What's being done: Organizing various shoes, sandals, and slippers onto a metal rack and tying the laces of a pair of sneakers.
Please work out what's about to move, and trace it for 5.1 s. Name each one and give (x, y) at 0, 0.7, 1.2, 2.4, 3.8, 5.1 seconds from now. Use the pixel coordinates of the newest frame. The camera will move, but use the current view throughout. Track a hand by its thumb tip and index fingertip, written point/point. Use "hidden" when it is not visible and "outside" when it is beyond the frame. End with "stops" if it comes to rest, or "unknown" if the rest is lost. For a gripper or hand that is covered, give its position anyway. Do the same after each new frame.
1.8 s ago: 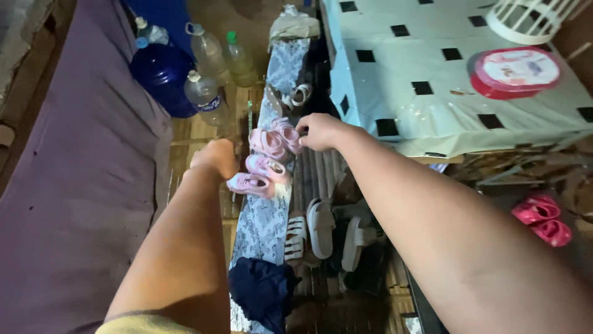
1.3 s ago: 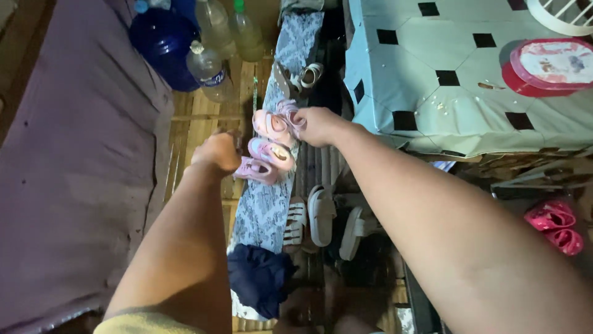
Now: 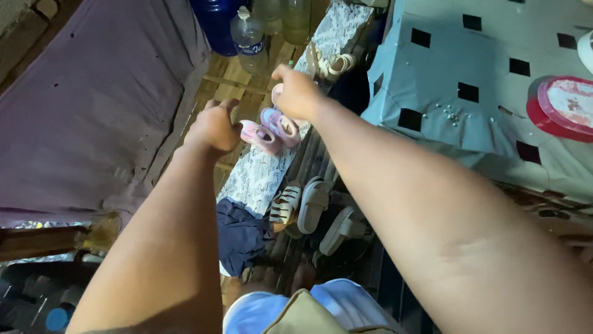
left hand: (241, 127)/(236, 100) (159, 139)/(161, 105) (153, 130)/(161, 111) (112, 81)/(114, 55) (228, 60)/(235, 47) (260, 85)/(270, 70)
right hand: (274, 94)/(274, 76) (204, 125)/(217, 90) (213, 120)/(225, 92) (165, 67)/(176, 61) (275, 65)/(280, 64) (297, 95)/(299, 92)

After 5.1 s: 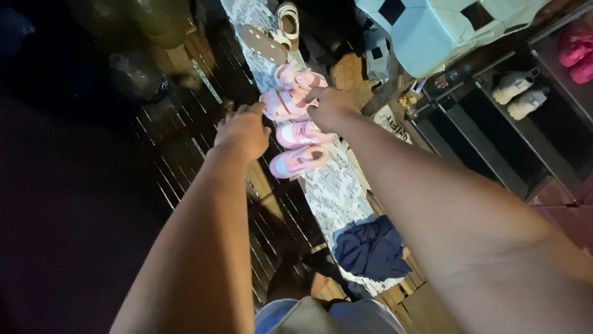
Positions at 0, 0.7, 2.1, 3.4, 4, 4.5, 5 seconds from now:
light pink strappy sandal: (284, 105) (284, 105) (284, 105) (259, 107) (250, 110) (253, 112) (257, 117)
light pink strappy sandal: (299, 78) (299, 78) (299, 78) (299, 78) (299, 78) (290, 88) (290, 96)
left hand: (268, 132)/(262, 104) (224, 150)/(207, 119) (253, 158)/(239, 137) (275, 143)/(267, 120) (265, 139)/(255, 121) (253, 139)/(251, 121) (249, 136)/(252, 121)
right hand: (309, 110)/(306, 102) (290, 127)/(292, 98) (304, 137)/(291, 122) (275, 129)/(276, 128) (266, 130)/(263, 131) (307, 133)/(304, 123) (306, 133)/(307, 126)

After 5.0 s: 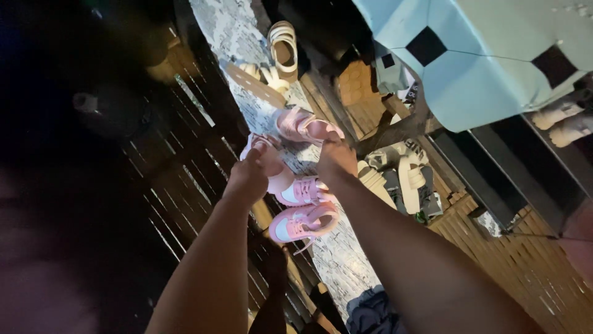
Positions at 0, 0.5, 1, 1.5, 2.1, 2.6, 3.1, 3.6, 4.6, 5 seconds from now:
light pink strappy sandal: (266, 161) (256, 164) (243, 173) (263, 199) (288, 259) (327, 277) (374, 295) (427, 325) outside outside
light pink strappy sandal: (307, 126) (317, 153) (335, 195) (382, 250) (423, 304) outside outside outside outside outside
left hand: (259, 167)/(262, 147) (256, 169)/(248, 145) (250, 172)/(223, 149) (263, 202)/(254, 182) (303, 269)/(289, 234) (343, 285)/(327, 248) (384, 310)/(392, 279) outside/(449, 312) outside outside
right hand: (325, 159)/(326, 149) (328, 162)/(321, 153) (339, 187)/(332, 168) (383, 231)/(377, 199) (423, 283)/(427, 246) (442, 327)/(450, 290) outside/(487, 323) outside outside outside

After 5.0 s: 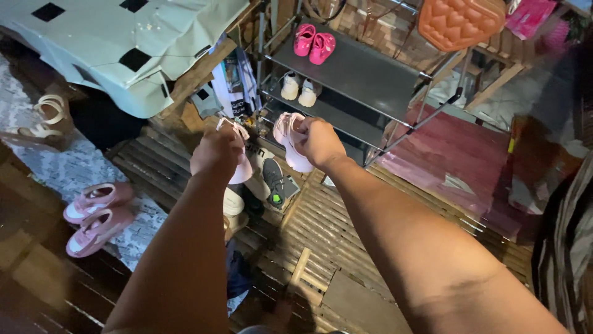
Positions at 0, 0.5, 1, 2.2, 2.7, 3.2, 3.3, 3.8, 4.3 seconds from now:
light pink strappy sandal: (237, 151) (263, 131) (276, 108) (325, 90) (345, 58) (347, 39) (347, 36) (347, 47) (346, 46)
light pink strappy sandal: (291, 141) (313, 128) (319, 109) (377, 96) (375, 79) (372, 53) (372, 49) (365, 61) (361, 59)
left hand: (240, 153)/(236, 143) (266, 133)/(261, 124) (277, 110)/(275, 101) (320, 95)/(319, 87) (343, 69)/(341, 53) (345, 54)/(342, 45) (346, 52)/(343, 44) (343, 67)/(342, 58) (345, 67)/(346, 59)
right hand: (298, 146)/(300, 131) (318, 132)/(323, 118) (326, 113)/(329, 95) (377, 103)/(383, 94) (378, 88)/(385, 80) (369, 66)/(378, 59) (366, 64)/(375, 58) (357, 74)/(363, 71) (353, 65)/(359, 56)

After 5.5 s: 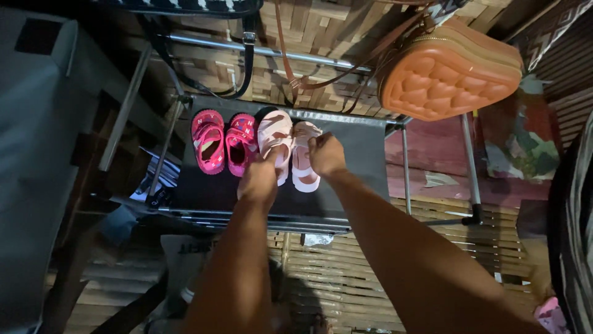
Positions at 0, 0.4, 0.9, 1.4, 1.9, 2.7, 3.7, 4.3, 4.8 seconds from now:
light pink strappy sandal: (275, 141) (281, 133) (283, 131) (286, 153) (283, 151) (276, 151) (276, 151) (276, 151) (276, 144)
left hand: (278, 172)/(279, 150) (291, 155)/(283, 135) (294, 132)/(290, 125) (301, 132)/(294, 128) (278, 151)/(273, 154) (242, 182)/(242, 152) (233, 157)/(224, 158) (227, 156)/(228, 152) (272, 155)/(261, 159)
right hand: (311, 137)/(317, 143) (308, 136)/(308, 140) (301, 150)/(300, 139) (293, 154)/(298, 143) (296, 150)/(299, 142) (290, 155)/(300, 146) (273, 178)/(287, 167) (275, 176)/(280, 159) (296, 162)/(306, 144)

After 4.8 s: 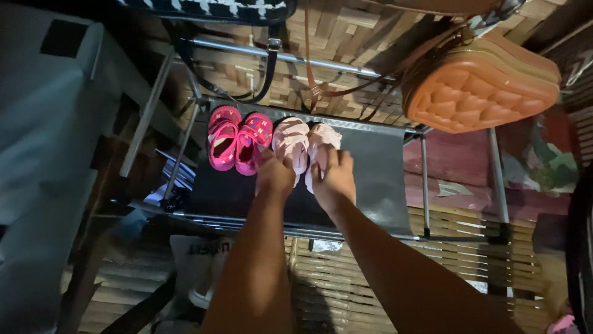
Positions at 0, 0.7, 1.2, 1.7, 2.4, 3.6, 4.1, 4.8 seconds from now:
light pink strappy sandal: (291, 146) (294, 143) (295, 132) (295, 132) (299, 140) stops
light pink strappy sandal: (322, 148) (326, 151) (327, 142) (327, 141) (325, 142) (329, 145) (338, 148) (369, 178)
pair of hot pink toddler shoes: (238, 140) (238, 140) (238, 140) (238, 140) (245, 133) (248, 134) (253, 136) (273, 184)
left hand: (287, 157)/(275, 160) (287, 159)/(281, 150) (287, 147)/(287, 134) (287, 145)/(287, 132) (264, 154)/(242, 145) (257, 158)/(248, 160) (264, 167)/(257, 167) (266, 242)/(257, 232)
right hand: (313, 165)/(324, 147) (336, 162)/(337, 158) (339, 154)/(336, 148) (340, 150)/(337, 146) (329, 148)/(340, 143) (329, 152)/(341, 146) (331, 157)/(347, 148) (332, 212)/(340, 187)

